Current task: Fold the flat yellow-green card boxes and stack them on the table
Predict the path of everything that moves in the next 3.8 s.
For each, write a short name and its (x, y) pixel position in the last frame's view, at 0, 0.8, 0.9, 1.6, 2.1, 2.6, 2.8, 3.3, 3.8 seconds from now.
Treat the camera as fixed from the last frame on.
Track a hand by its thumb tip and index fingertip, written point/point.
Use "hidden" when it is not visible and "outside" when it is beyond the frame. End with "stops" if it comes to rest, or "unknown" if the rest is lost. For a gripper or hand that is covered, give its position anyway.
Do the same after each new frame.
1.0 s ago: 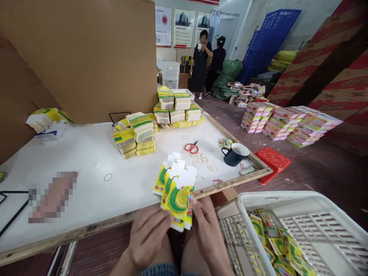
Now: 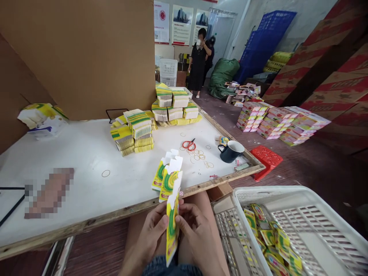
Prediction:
yellow-green card box: (173, 221) (163, 238) (163, 238) (165, 237) (175, 217) (175, 217) (176, 222) (179, 237) (180, 233)
left hand: (169, 215)/(176, 201) (166, 221)/(175, 217) (166, 221)/(175, 218) (170, 217)/(177, 219) (175, 218)/(173, 204) (172, 219)/(163, 195) (172, 227)/(168, 199) (178, 237)/(173, 208) (178, 226)/(178, 207)
right hand: (177, 215)/(178, 208) (177, 225)/(172, 220) (177, 226)/(171, 222) (178, 221)/(177, 222) (181, 215)/(179, 221) (182, 216)/(183, 203) (185, 219)/(185, 199) (187, 215)/(182, 214) (184, 223)/(181, 207)

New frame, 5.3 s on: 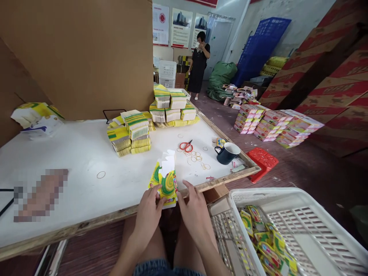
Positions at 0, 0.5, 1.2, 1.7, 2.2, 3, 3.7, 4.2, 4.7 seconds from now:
yellow-green card box: (168, 184) (173, 202) (163, 211) (165, 222) (170, 222) (178, 231) (176, 236) (175, 237) (270, 227)
left hand: (164, 197)/(164, 188) (164, 207)/(158, 188) (166, 210)/(170, 203) (168, 224)/(165, 201) (171, 229)/(167, 212) (179, 238)/(175, 206) (178, 232)/(178, 208) (179, 231)/(178, 209) (161, 181)/(156, 170)
right hand: (180, 193)/(182, 184) (183, 204)/(183, 203) (174, 215)/(174, 219) (179, 222)/(181, 200) (181, 224)/(179, 206) (190, 219)/(184, 210) (184, 227)/(181, 208) (187, 220)/(183, 209) (265, 222)/(267, 215)

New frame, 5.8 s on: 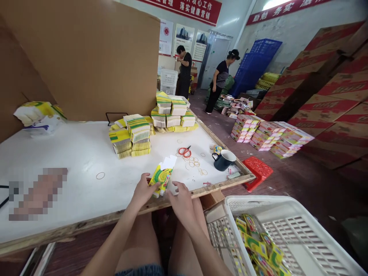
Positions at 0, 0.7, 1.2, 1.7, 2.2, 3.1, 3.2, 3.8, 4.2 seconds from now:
bundle of flat yellow-green card boxes: (163, 176) (153, 175) (150, 174) (149, 175) (154, 186) (161, 176) stops
yellow-green card box: hidden hidden hidden hidden hidden hidden hidden (160, 177) (182, 195)
thin rubber band: hidden hidden (160, 180) (161, 176) (185, 173) (198, 172) (198, 172) (188, 190) hidden
left hand: (156, 178)/(155, 175) (155, 171)/(156, 169) (150, 169)/(155, 167) (150, 168)/(156, 169) (151, 172)/(160, 176) (159, 176)/(154, 168) (158, 178)/(150, 166) (156, 181)/(162, 183) (178, 219)/(181, 210)
right hand: (169, 191)/(171, 184) (163, 192)/(160, 191) (162, 184)/(156, 184) (161, 185)/(156, 187) (190, 171)/(187, 175) (196, 169)/(196, 168) (196, 170)/(197, 171) (189, 181)/(185, 191) (185, 194)/(180, 192)

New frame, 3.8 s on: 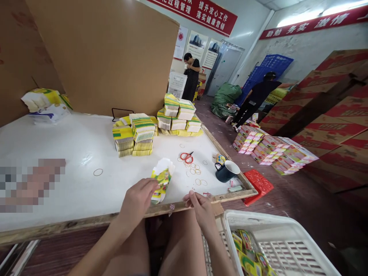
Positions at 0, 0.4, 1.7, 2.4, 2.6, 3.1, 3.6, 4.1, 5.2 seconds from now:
yellow-green card box: (160, 182) (183, 204) (176, 221) (165, 235) (163, 227) (174, 226) (174, 247) (176, 246) (294, 241)
thin rubber band: (187, 198) hidden (176, 187) stops
left hand: (156, 185)/(162, 188) (176, 231)/(181, 222) (179, 221)/(184, 204) unknown
right hand: (190, 190)/(185, 199) (186, 204)/(180, 201) (176, 218)/(175, 212) (178, 222)/(177, 226) (181, 221)/(181, 213) (185, 224)/(186, 211) (184, 237)/(179, 226) (192, 229)/(183, 221) (261, 234)/(259, 230)

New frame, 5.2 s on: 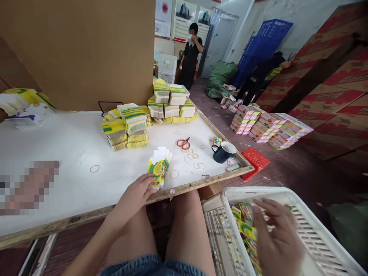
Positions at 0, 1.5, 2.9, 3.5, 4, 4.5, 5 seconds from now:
yellow-green card box: (156, 170) (176, 214) (173, 219) (178, 236) (175, 230) (175, 229) (258, 210)
left hand: (156, 187)/(160, 178) (173, 220)/(185, 206) (170, 221)/(170, 205) (175, 228)/(175, 196) (174, 224)/(178, 201) (175, 220)/(176, 200) (157, 188)/(159, 175)
right hand: (256, 207)/(254, 203) (182, 212)/(181, 204) (183, 217)/(183, 200) (191, 204)/(186, 196) (182, 215)/(179, 204) (183, 211)/(180, 202) (241, 202)/(244, 196)

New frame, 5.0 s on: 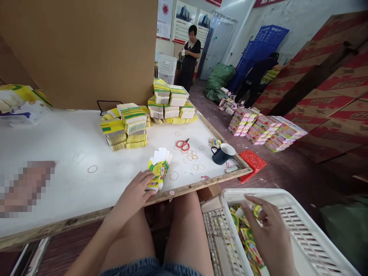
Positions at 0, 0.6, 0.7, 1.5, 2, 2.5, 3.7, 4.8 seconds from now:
yellow-green card box: (156, 171) (180, 191) (181, 194) (171, 218) (165, 221) (163, 221) (172, 234) (170, 231)
left hand: (157, 190)/(159, 176) (169, 228)/(182, 221) (171, 229)/(176, 210) (167, 210)/(172, 200) (164, 213)/(174, 210) (167, 209)/(173, 205) (171, 233)/(167, 216) (169, 220)/(171, 202)
right hand: (241, 204)/(244, 198) (187, 203)/(181, 211) (186, 205)/(181, 208) (176, 216)/(175, 213) (178, 221)/(173, 211) (177, 217)/(175, 197) (179, 215)/(173, 218) (178, 213)/(176, 205)

